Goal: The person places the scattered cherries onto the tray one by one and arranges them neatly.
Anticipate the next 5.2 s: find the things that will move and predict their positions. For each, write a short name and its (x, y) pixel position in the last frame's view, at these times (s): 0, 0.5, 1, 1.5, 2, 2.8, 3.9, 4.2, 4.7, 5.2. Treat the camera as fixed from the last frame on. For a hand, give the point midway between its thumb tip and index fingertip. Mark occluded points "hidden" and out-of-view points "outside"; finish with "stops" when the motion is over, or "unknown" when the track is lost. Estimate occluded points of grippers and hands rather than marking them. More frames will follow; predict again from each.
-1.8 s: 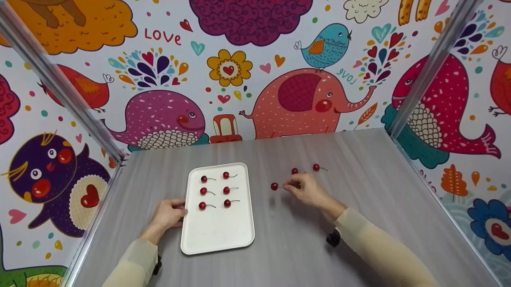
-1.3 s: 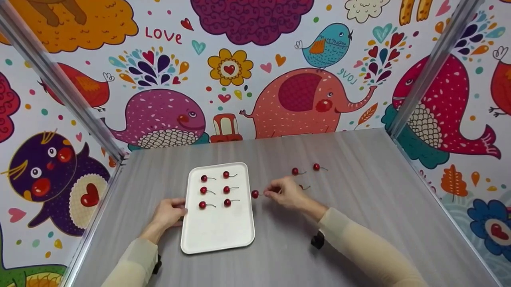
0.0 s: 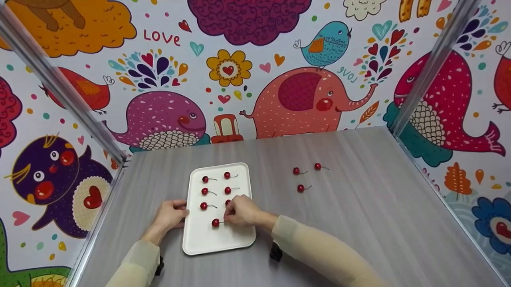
red cherry with stem: (215, 222) (207, 224) (203, 222) stops
right hand: (225, 223) (218, 224) (214, 223) (212, 224) (212, 223) (227, 212) (294, 186) (309, 187) stops

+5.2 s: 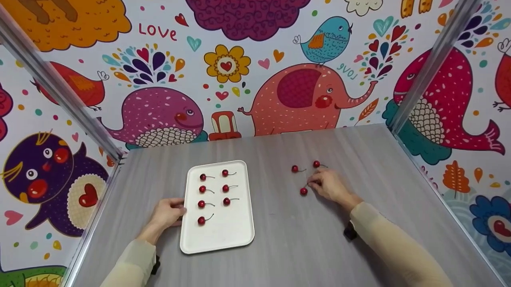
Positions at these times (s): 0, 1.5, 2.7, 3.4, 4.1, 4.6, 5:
red cherry with stem: (303, 191) (289, 184) (248, 206) (227, 212) stops
right hand: (308, 188) (298, 188) (256, 208) (234, 214) (238, 216) (235, 215) (239, 210)

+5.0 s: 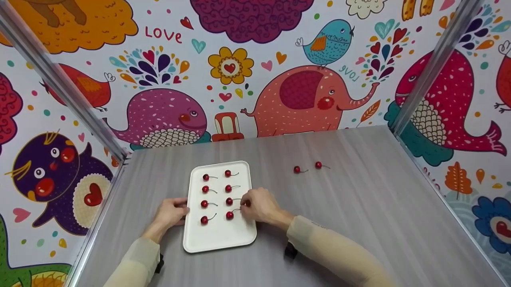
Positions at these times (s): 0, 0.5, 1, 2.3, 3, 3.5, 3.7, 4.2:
right hand: (241, 210) (259, 201) (284, 193) (327, 171) (321, 170) (324, 171) (326, 172) (334, 175)

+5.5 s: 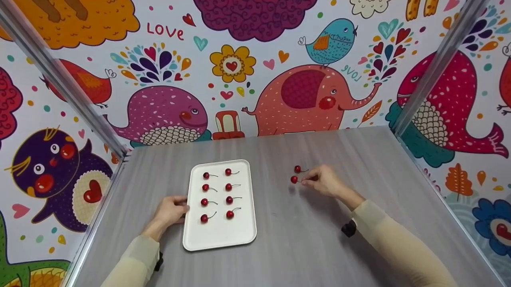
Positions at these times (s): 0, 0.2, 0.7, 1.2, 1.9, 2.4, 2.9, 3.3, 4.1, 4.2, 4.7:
red cherry with stem: (294, 179) (287, 183) (265, 193) (237, 209) (212, 230) (209, 236) (203, 239) (203, 236) (203, 233) (203, 233) (209, 241)
right hand: (302, 187) (294, 191) (273, 200) (246, 215) (220, 234) (215, 239) (212, 240) (212, 238) (214, 236) stops

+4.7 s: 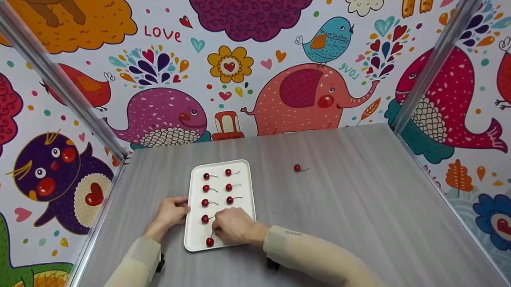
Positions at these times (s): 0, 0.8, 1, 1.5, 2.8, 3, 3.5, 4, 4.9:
red cherry with stem: (210, 242) (202, 234) (201, 234) (203, 227) stops
right hand: (217, 236) (212, 237) (212, 237) (216, 231) (303, 174) (301, 174) (300, 174) stops

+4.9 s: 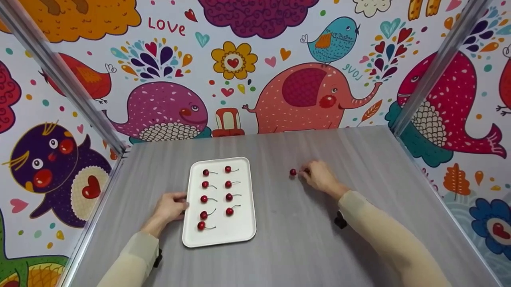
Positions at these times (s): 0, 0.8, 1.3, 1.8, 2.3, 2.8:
red cherry with stem: (292, 171) (259, 202) (238, 216) (231, 224) stops
right hand: (299, 177) (267, 208) (246, 221) (238, 228) stops

